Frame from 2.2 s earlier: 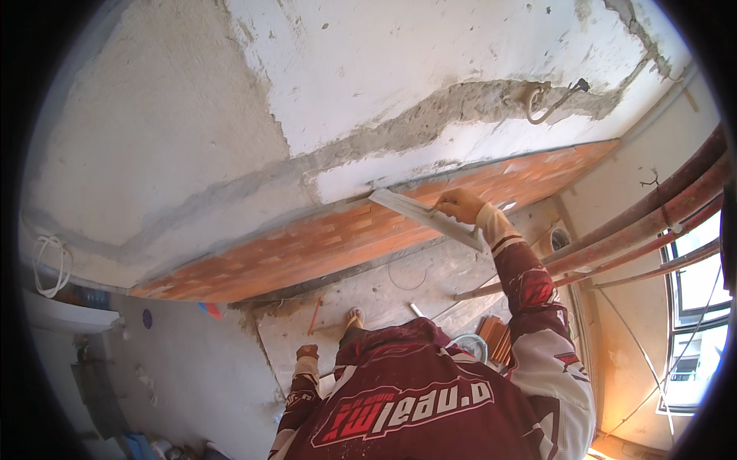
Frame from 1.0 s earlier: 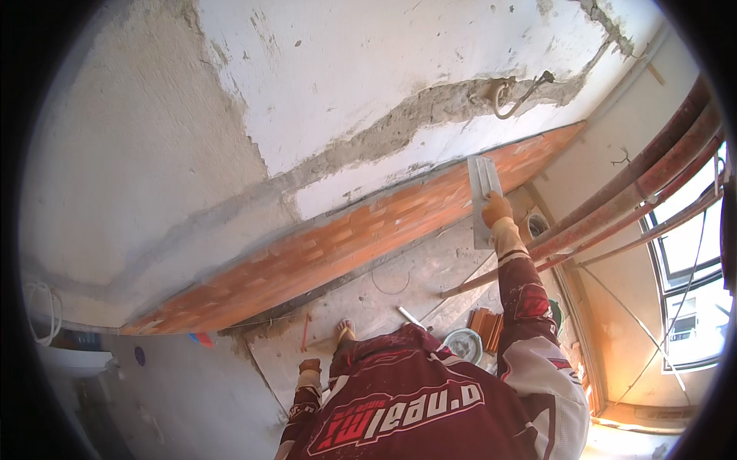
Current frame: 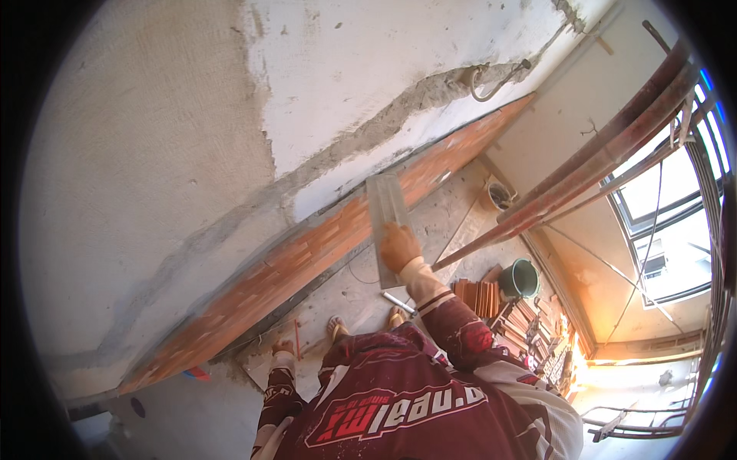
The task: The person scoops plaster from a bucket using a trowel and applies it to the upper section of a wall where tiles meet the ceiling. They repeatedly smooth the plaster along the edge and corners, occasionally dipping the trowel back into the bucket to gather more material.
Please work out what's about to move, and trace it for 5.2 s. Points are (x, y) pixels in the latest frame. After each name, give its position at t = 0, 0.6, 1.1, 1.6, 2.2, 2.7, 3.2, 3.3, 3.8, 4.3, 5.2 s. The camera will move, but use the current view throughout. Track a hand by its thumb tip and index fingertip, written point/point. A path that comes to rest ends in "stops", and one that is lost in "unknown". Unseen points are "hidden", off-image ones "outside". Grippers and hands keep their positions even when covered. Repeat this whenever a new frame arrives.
metal plastering trowel: (390, 228) (439, 185) (387, 227) (403, 231) (431, 201) (392, 234) (384, 238) (376, 249) (378, 241) (409, 219) (450, 335)
left hand: (291, 341)/(289, 343) (303, 364)/(301, 366) (300, 344)/(298, 346) (305, 358)/(302, 358) (295, 370)/(293, 369) (300, 355)/(298, 355) (302, 359)/(299, 359) (302, 363)/(298, 363) (299, 367)/(297, 363) (297, 369)/(295, 365) (289, 357)/(287, 358)
right hand: (393, 235)/(394, 226) (425, 192)/(431, 189) (363, 249)/(373, 229) (393, 242)/(400, 228) (428, 200)/(433, 200) (386, 243)/(393, 228) (389, 250)/(398, 234) (385, 261)/(392, 245) (398, 237)/(396, 231) (425, 209)/(425, 212) (450, 337)/(454, 343)

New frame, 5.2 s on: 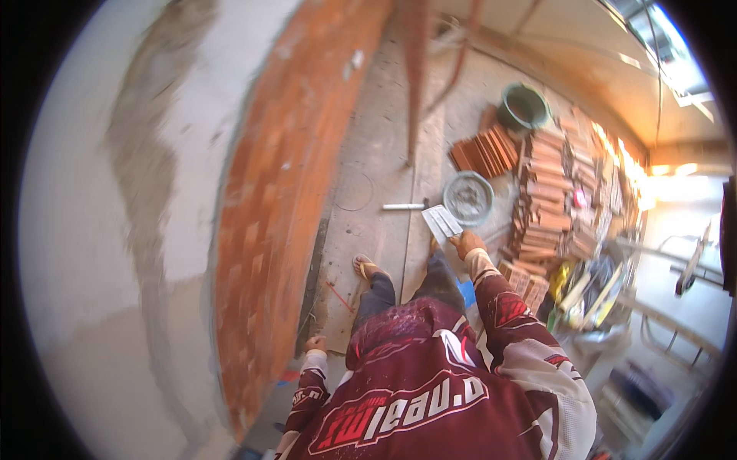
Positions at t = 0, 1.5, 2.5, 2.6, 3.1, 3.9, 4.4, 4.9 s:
metal plastering trowel: (450, 232) (486, 232) (460, 180) (434, 173) (265, 227) (217, 255) (213, 245) (217, 214)
left hand: (323, 336)/(324, 336) (385, 295)/(379, 294) (362, 305)/(357, 306) (353, 306)/(350, 307) (334, 304)/(335, 306) (327, 308)/(329, 309) stops
right hand: (451, 236)/(462, 238) (483, 240)/(489, 240) (475, 194)/(483, 182) (449, 186)/(457, 171) (274, 221)/(273, 197) (198, 241)/(200, 226) (191, 230)/(196, 219) (193, 201)/(199, 190)

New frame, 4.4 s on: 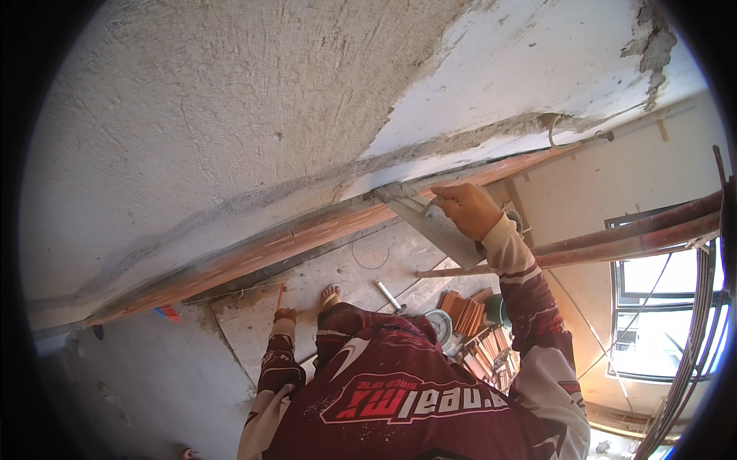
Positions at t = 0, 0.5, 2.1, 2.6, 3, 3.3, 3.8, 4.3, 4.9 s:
metal plastering trowel: (431, 222) (450, 212) (457, 196) (442, 199) (434, 199) (439, 203) (437, 238) (405, 244) (458, 216)
left hand: (294, 310)/(290, 312) (293, 309)/(289, 311) (295, 311)/(290, 315) (299, 315)/(293, 316) (296, 315)/(291, 315) (294, 313)/(290, 315) (293, 316)/(289, 316) (291, 307)/(288, 308) (317, 349)/(317, 347)
right hand: (446, 199)/(437, 191) (461, 189)/(452, 182) (463, 169)/(457, 165) (438, 170)/(434, 165) (433, 171)/(425, 165) (438, 170)/(434, 168) (455, 228)/(450, 210) (430, 249)/(426, 234) (475, 214)/(471, 203)

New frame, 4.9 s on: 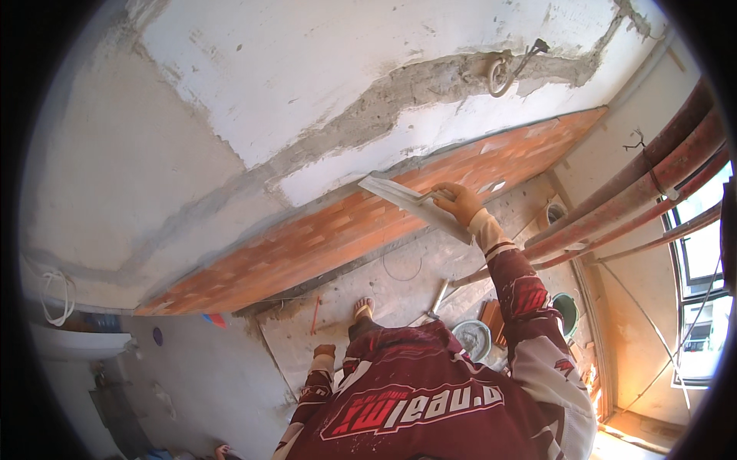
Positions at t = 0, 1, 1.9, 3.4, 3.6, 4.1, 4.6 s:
metal plastering trowel: (418, 207) (474, 185) (490, 200) (478, 184) (494, 178) (504, 180) (477, 183)
left hand: (330, 354)/(332, 353) (326, 345)/(325, 343) (327, 349)/(325, 345) (323, 322)/(321, 322) (325, 330)/(323, 326) stops
right hand: (435, 201)/(432, 191) (486, 171)/(485, 161) (502, 202)/(503, 190) (487, 180)/(489, 170) (500, 173)/(502, 161) (504, 183)/(507, 170) (478, 184)/(479, 170)

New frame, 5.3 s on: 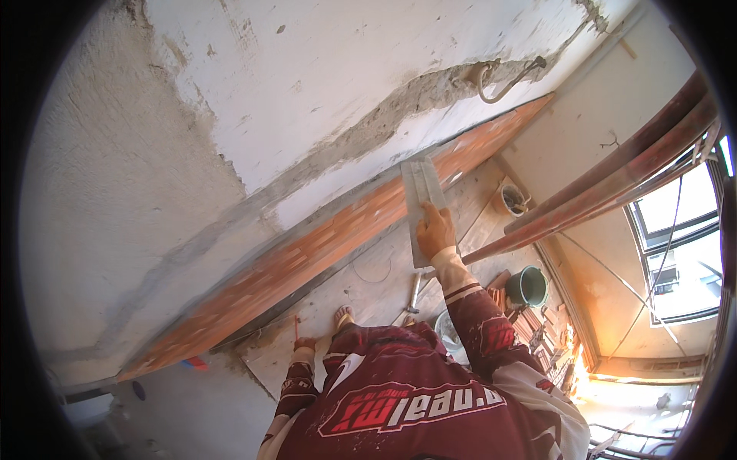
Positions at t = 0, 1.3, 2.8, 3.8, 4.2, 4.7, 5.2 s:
metal plastering trowel: (426, 210) (347, 261) (427, 206) (451, 191) (464, 193) (440, 203) (426, 217)
left hand: (314, 342)/(312, 342) (304, 334)/(300, 336) (303, 361)/(299, 358) (312, 353)/(307, 350) (314, 347)/(309, 347) (304, 339)/(302, 341) (296, 336)/(294, 338)
right hand: (426, 222)/(424, 205) (353, 294)/(347, 274) (450, 196)/(440, 185) (472, 187)/(464, 175) (473, 199)/(470, 185) (432, 213)/(431, 199) (416, 224)/(416, 208)

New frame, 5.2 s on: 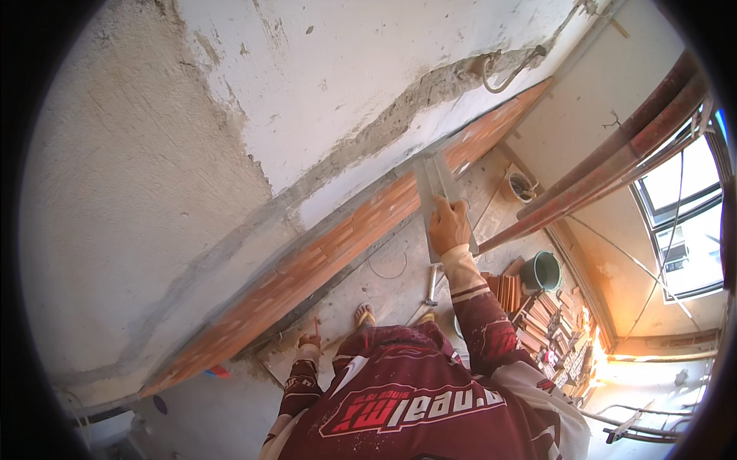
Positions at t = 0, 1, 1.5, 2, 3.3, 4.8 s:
metal plastering trowel: (441, 206) (383, 258) (391, 243) (472, 174) (488, 350) (473, 346)
left hand: (318, 338)/(316, 341) (318, 339)/(316, 340) (321, 344)/(319, 345) (337, 352)/(332, 350) (449, 320)/(442, 316) (475, 322)/(468, 325)
right hand: (432, 214)/(431, 198) (412, 267)/(404, 253) (420, 245)/(413, 234) (489, 175)/(485, 165) (484, 352)/(485, 352) (470, 346)/(471, 351)

